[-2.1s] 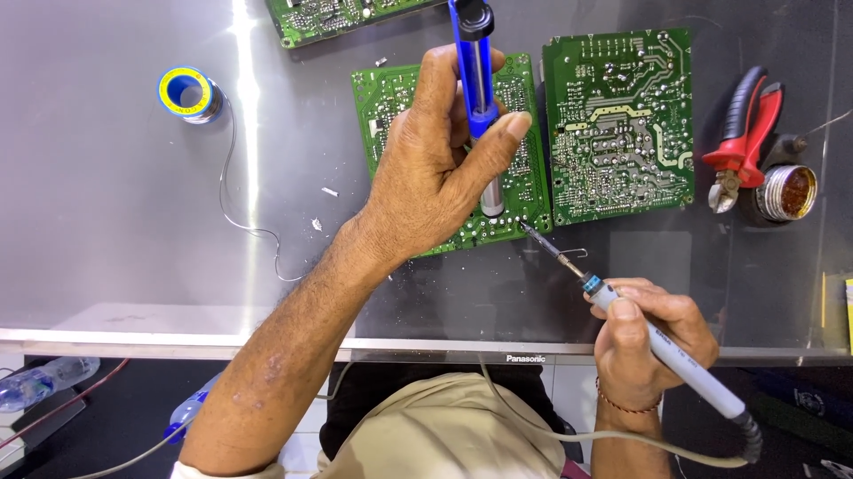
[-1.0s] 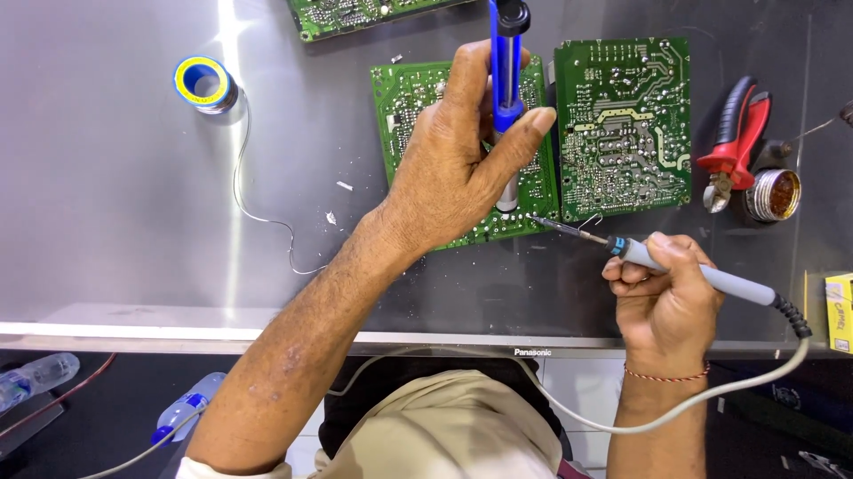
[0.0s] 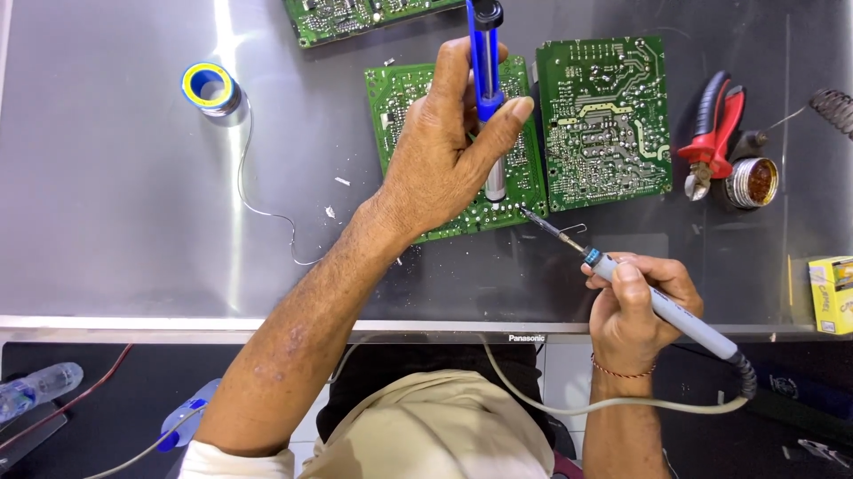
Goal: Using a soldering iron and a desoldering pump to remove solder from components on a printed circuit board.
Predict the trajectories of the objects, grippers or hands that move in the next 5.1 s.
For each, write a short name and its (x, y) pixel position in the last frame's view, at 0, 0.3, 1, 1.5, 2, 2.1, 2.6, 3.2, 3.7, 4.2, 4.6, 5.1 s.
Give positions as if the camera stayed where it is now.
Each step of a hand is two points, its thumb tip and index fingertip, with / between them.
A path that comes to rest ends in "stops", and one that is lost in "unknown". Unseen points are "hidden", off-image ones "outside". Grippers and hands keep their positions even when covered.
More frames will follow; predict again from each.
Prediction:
blue desoldering pump: (489, 108) (489, 104) (489, 104) (488, 98) (489, 95) (488, 95) (489, 98) (488, 97) (491, 99) (492, 101) (466, 82) (482, 96)
grey soldering iron: (629, 283) (631, 281) (625, 286) (609, 300) (610, 296) (609, 296) (609, 294) (624, 301) (617, 300) (628, 293) (616, 301) (600, 305)
green circuit board: (457, 149) (457, 149) (457, 149) (457, 149) (457, 149) (457, 149) (457, 149) (457, 149) (457, 149) (454, 139) (452, 132) (452, 132)
left hand: (521, 105)/(504, 59) (519, 101)/(501, 53) (521, 101)/(502, 55) (520, 97)/(498, 56) (520, 97)/(497, 57) (519, 98)/(497, 56) (520, 97)/(499, 55) (519, 98)/(497, 58) (524, 100)/(497, 55) (524, 107)/(501, 56) (501, 78)/(475, 40) (518, 99)/(491, 30)
right hand: (624, 267)/(623, 266) (625, 267)/(626, 267) (619, 272)/(626, 273) (606, 284)/(614, 280) (610, 287)/(618, 283) (612, 286)/(618, 280) (608, 284)/(614, 278) (623, 288)/(630, 289) (614, 285)/(622, 285) (625, 280)/(631, 275) (614, 289)/(618, 285) (597, 297)/(604, 291)

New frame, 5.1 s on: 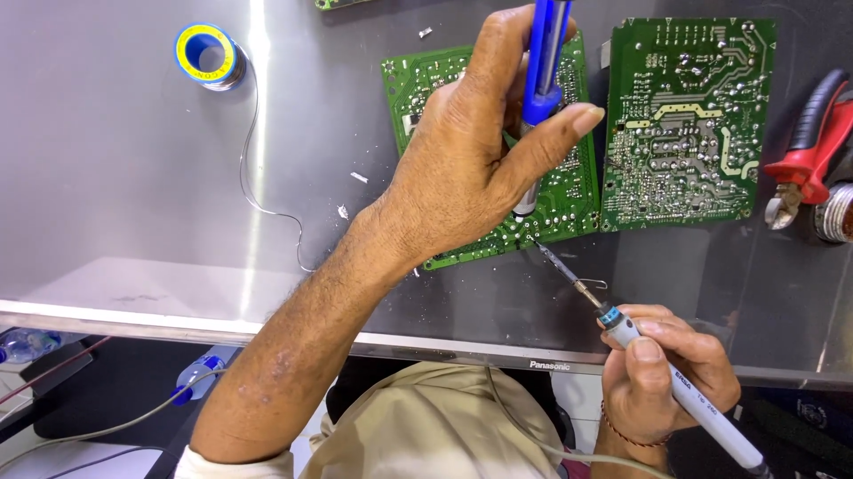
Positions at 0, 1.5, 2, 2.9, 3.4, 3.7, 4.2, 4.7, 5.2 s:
grey soldering iron: (642, 353) (655, 342) (674, 334) (664, 337) (639, 358) (640, 357) (638, 358) (663, 359) (651, 362)
right hand: (641, 344)/(648, 335) (605, 318)/(622, 315) (654, 306)/(670, 304) (655, 311)/(662, 319) (623, 328)/(641, 331) (624, 328)/(644, 333) (623, 327)/(639, 332) (656, 332)/(671, 337) (639, 335)/(658, 336)

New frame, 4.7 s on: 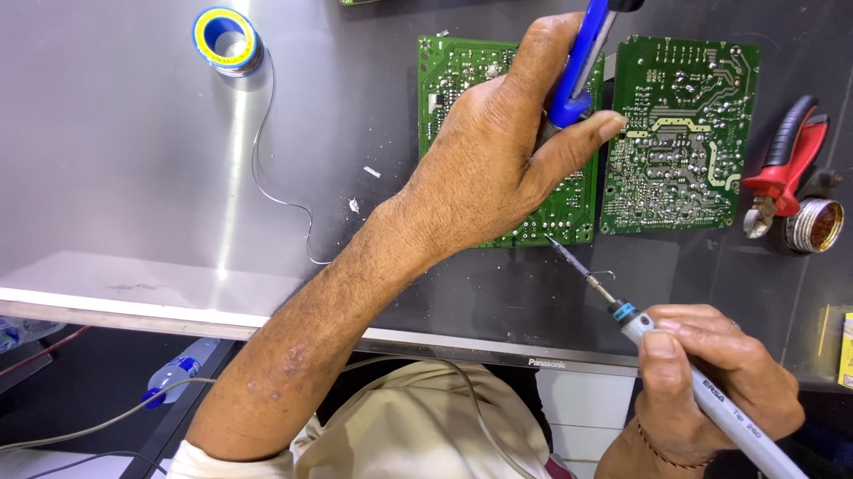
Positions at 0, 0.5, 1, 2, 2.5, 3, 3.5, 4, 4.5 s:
grey soldering iron: (665, 354) (654, 357) (649, 355) (656, 349) (655, 351) (654, 352) (668, 359) (650, 344) (639, 341)
right hand: (660, 328)/(672, 333) (643, 331)/(659, 333) (619, 319)/(635, 333) (631, 319)/(648, 325) (637, 324)/(651, 329) (635, 325)/(651, 327) (650, 340)/(671, 338) (635, 317)/(651, 321) (623, 311)/(639, 318)

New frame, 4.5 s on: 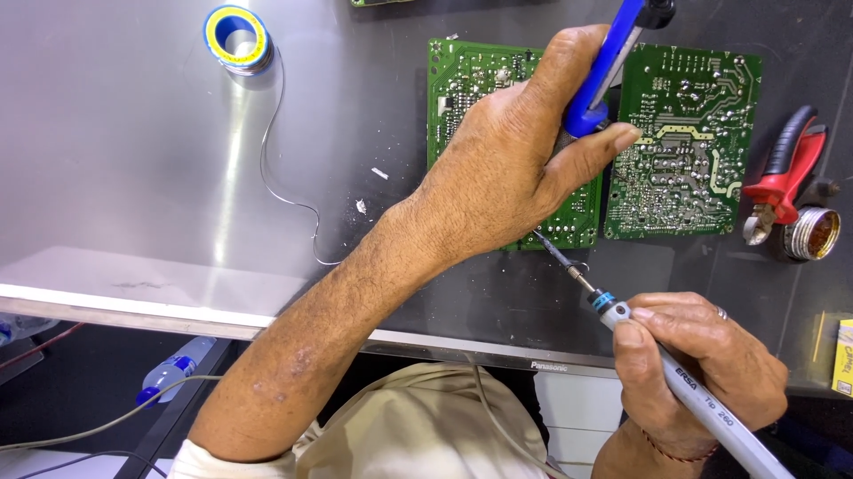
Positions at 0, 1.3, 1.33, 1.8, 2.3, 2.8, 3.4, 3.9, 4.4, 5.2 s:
blue desoldering pump: (584, 118) (586, 119) (586, 120) (585, 118) (582, 116) (576, 104) (578, 104) (578, 106) (579, 105) (571, 102)
grey soldering iron: (645, 346) (648, 349) (648, 348) (657, 341) (644, 349) (651, 346) (637, 356) (622, 357) (628, 359) (708, 311)
left hand: (629, 136)/(611, 45) (631, 139)/(614, 48) (631, 137)/(614, 48) (630, 138)/(613, 49) (627, 134)/(611, 46) (622, 122)/(602, 28) (626, 124)/(611, 20) (626, 123)/(607, 31) (623, 126)/(605, 25) (618, 116)/(600, 30)
right hand: (629, 316)/(645, 323) (620, 315)/(635, 324) (625, 313)/(639, 324) (635, 305)/(646, 320) (615, 316)/(628, 326) (629, 311)/(646, 321) (625, 331)/(645, 337) (606, 332)/(626, 334) (613, 335)/(629, 334) (715, 300)/(716, 310)

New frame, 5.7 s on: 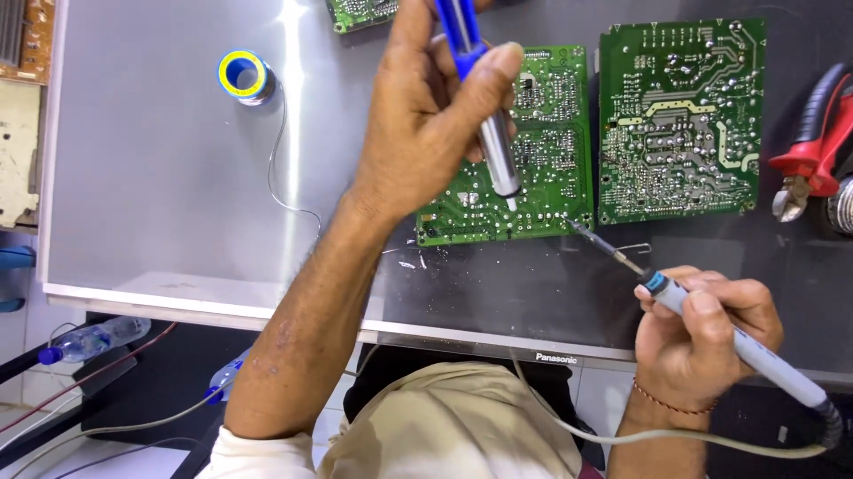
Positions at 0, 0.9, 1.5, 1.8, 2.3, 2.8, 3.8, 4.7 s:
blue desoldering pump: (475, 73) (550, 76) (557, 85) (555, 87) (546, 83) (556, 93) stops
grey soldering iron: (693, 309) (700, 305) (679, 312) (678, 313) (673, 317) (661, 317) (612, 340) (613, 340)
left hand: (508, 60)/(484, 21) (591, 64)/outside (595, 93)/(594, 24) (595, 97)/(592, 9) (584, 92)/(581, 30) (593, 108)/outside (597, 113)/outside (594, 117)/outside
right hand: (696, 293)/(693, 302) (698, 287)/(696, 290) (674, 294)/(678, 295) (675, 296)/(678, 297) (674, 305)/(679, 300) (661, 303)/(663, 300) (600, 339)/(617, 326) (598, 338)/(621, 327)

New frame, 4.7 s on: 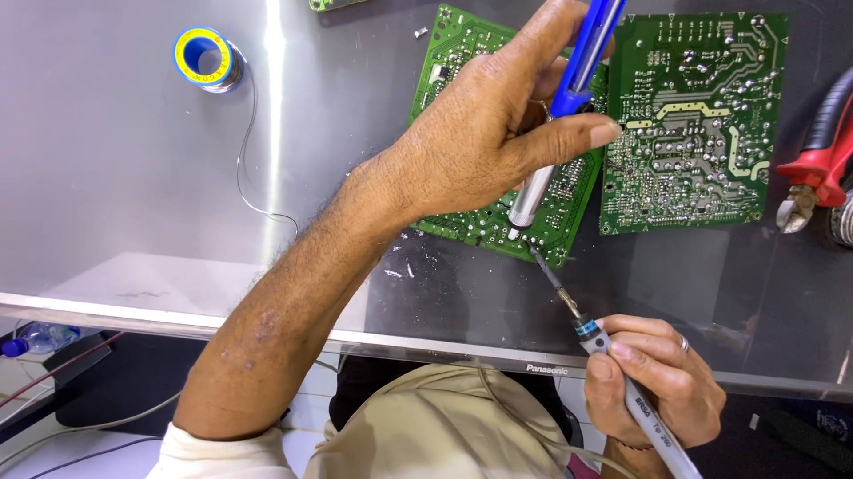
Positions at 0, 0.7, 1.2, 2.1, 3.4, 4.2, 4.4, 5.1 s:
grey soldering iron: (612, 366) (623, 361) (624, 361) (626, 362) (650, 353) (599, 383) (599, 381) (609, 383)
left hand: (609, 130)/outside (610, 129)/outside (610, 130)/outside (616, 134)/outside (614, 133)/(613, 11) (609, 138)/(593, 73) (606, 136)/(581, 83) (608, 136)/(579, 75)
right hand: (597, 365)/(621, 352) (613, 355)/(630, 349) (618, 356)/(633, 349) (619, 360)/(636, 349) (641, 325)/(663, 336) (578, 368)/(598, 363) (580, 368)/(598, 361) (589, 377)/(613, 363)

